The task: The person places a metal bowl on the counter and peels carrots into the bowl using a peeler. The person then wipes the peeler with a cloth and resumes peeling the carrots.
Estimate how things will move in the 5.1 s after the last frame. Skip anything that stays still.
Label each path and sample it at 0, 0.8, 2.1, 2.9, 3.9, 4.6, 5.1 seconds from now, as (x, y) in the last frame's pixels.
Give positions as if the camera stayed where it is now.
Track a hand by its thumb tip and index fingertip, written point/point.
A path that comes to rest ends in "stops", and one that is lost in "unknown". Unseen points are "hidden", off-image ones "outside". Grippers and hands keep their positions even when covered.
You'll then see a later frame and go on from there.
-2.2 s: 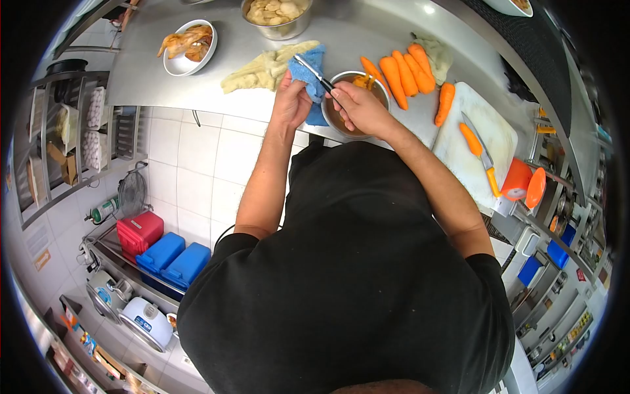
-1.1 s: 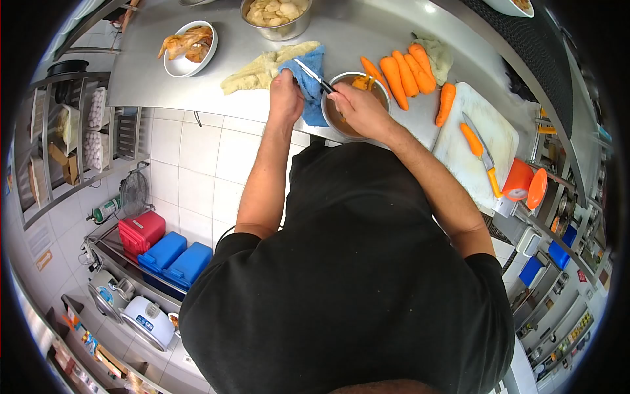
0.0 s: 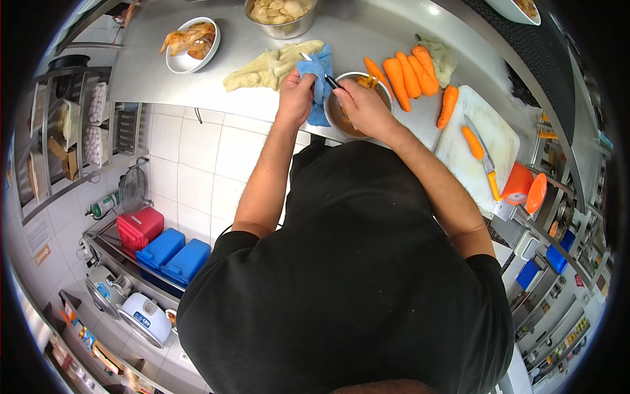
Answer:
blue cloth: (317, 79) (320, 76) (299, 79) (316, 83) (303, 78) (313, 86) (319, 80)
left hand: (312, 71)/(316, 67) (316, 69)/(321, 63) (276, 61)/(290, 55) (317, 79)/(323, 70) (281, 62)/(292, 57) (308, 81)/(315, 70) (321, 84)/(311, 68)
right hand: (335, 92)/(343, 97) (337, 90)/(345, 95) (344, 94)/(332, 107) (349, 84)/(340, 97) (340, 96)/(342, 105) (334, 104)/(349, 90) (339, 103)/(350, 88)

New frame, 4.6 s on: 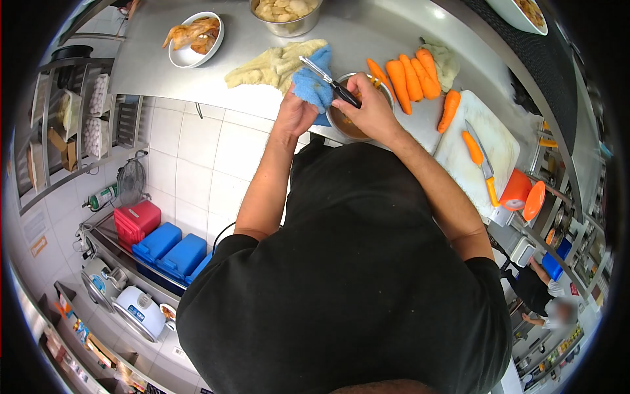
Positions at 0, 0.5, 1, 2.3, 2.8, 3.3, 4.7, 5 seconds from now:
black-handled vegetable peeler: (331, 82) (335, 87) (335, 88) (466, 151) (476, 171) (485, 169) (357, 129) (378, 114)
blue cloth: (314, 85) (321, 79) (315, 80) (297, 70) stops
carrot: (449, 110) (449, 110) (449, 110) (449, 110) (449, 117) (460, 111) (345, 116) (339, 126)
left hand: (310, 80)/(317, 69) (323, 83)/(313, 67) (308, 73)/(296, 61) (406, 87)/(413, 75) (451, 105)/(466, 106) (455, 115)/(458, 102) (333, 112)/(355, 128) (327, 118)/(350, 135)
right hand: (335, 104)/(351, 91) (339, 103)/(352, 89) (341, 105)/(355, 93) (469, 158)/(456, 157) (477, 176)/(469, 177) (486, 175)/(477, 170) (358, 139)/(363, 133) (379, 120)/(386, 121)

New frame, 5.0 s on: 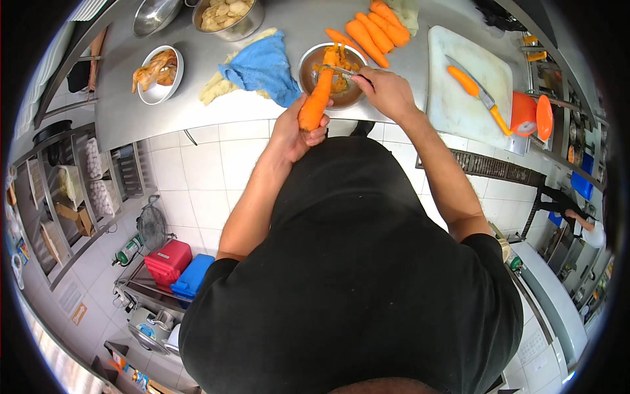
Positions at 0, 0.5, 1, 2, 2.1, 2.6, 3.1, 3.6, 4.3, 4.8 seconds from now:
black-handled vegetable peeler: (351, 74) (330, 106) (349, 75) (358, 69) (353, 79) (350, 75) (333, 107) (355, 72) (360, 73) (337, 106)
left hand: (302, 94)/(331, 103) (304, 83)/(328, 93) (308, 90)/(335, 96) (309, 82)/(336, 90) (308, 83)/(333, 89) (310, 89)/(339, 96) (306, 87)/(332, 90) (310, 89)/(340, 96) (312, 89)/(341, 96) (312, 85)/(334, 92)
right hand: (354, 79)/(363, 79) (340, 110)/(344, 108) (350, 79)/(360, 81) (361, 74)/(369, 77) (355, 86)/(363, 89) (353, 81)/(361, 81) (340, 110)/(345, 106) (359, 77)/(367, 78) (362, 75)/(371, 75) (344, 112)/(350, 108)

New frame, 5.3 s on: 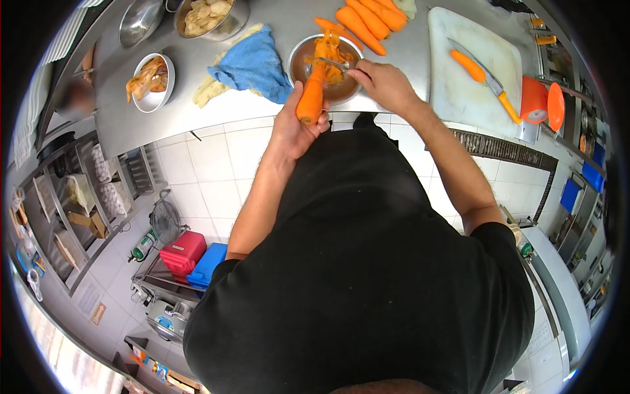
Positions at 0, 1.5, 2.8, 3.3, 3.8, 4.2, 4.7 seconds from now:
black-handled vegetable peeler: (346, 68) (353, 70) (335, 97) (338, 91) (349, 71) (330, 108) (339, 77)
right hand: (350, 74)/(360, 75) (357, 75)/(366, 76) (341, 104)/(349, 99) (342, 96)/(353, 95) (352, 79)/(360, 76) (336, 116)/(343, 110) (341, 83)/(352, 79)

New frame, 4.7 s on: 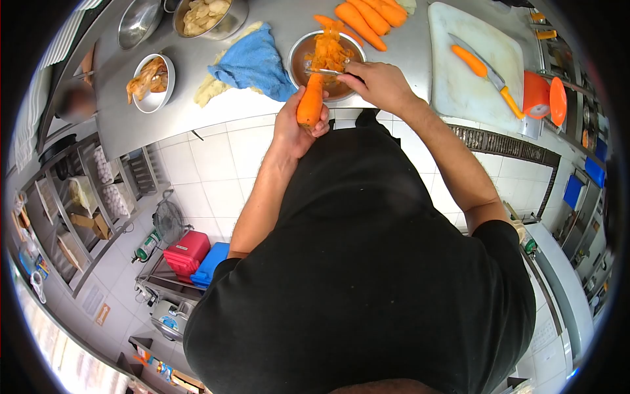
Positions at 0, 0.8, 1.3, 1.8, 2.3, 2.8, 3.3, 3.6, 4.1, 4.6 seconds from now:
black-handled vegetable peeler: (340, 73) (329, 105) (346, 73) (331, 90) (340, 87) (348, 67) (330, 111) (347, 74) (330, 111) (353, 70)
left hand: (301, 87)/(327, 96) (300, 79)/(331, 82) (305, 86)/(335, 90) (303, 88)/(331, 91) (298, 86)/(327, 88) (302, 90)/(332, 95) (299, 84)/(329, 88) (303, 88)/(335, 94) stops
right hand: (342, 79)/(353, 75) (337, 112)/(339, 104) (352, 79)/(361, 78) (337, 95)/(345, 92) (343, 94)/(353, 94) (349, 73)/(359, 70) (334, 120)/(342, 112) (351, 81)/(359, 78) (336, 119)/(344, 111) (357, 75)/(369, 78)

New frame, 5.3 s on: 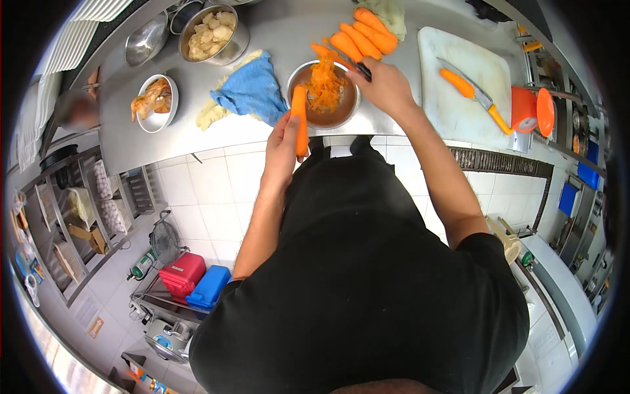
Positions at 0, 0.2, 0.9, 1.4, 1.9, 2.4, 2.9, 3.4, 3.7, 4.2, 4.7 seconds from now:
black-handled vegetable peeler: (354, 63) (332, 45) (305, 71) (338, 59) (337, 89) (331, 93) (321, 98) (344, 96) (324, 118) (321, 119) (328, 105)
carrot: (299, 120) (292, 119) (298, 120) (294, 114) (296, 103) (290, 109) (305, 131) (309, 137) (307, 132) stops
metal bowl of carrot peels: (324, 94) (324, 94) (324, 94) (312, 84) stops
left hand: (294, 117)/(300, 111) (286, 116)/(292, 110) (290, 118)/(300, 113) (282, 113)/(302, 108) (282, 102)/(300, 94) (257, 109)/(297, 90) (324, 134)/(321, 123) (329, 140)/(324, 127) (322, 124)/(317, 123) (322, 135)/(310, 124) (319, 130)/(307, 120)
right hand: (347, 74)/(363, 73) (325, 53)/(345, 53) (307, 81)/(303, 69) (330, 73)/(341, 75) (326, 103)/(328, 105) (317, 123)/(322, 100) (319, 124)/(315, 96) (345, 103)/(357, 102) (329, 122)/(341, 118) (326, 126)/(337, 120) (330, 112)/(340, 109)

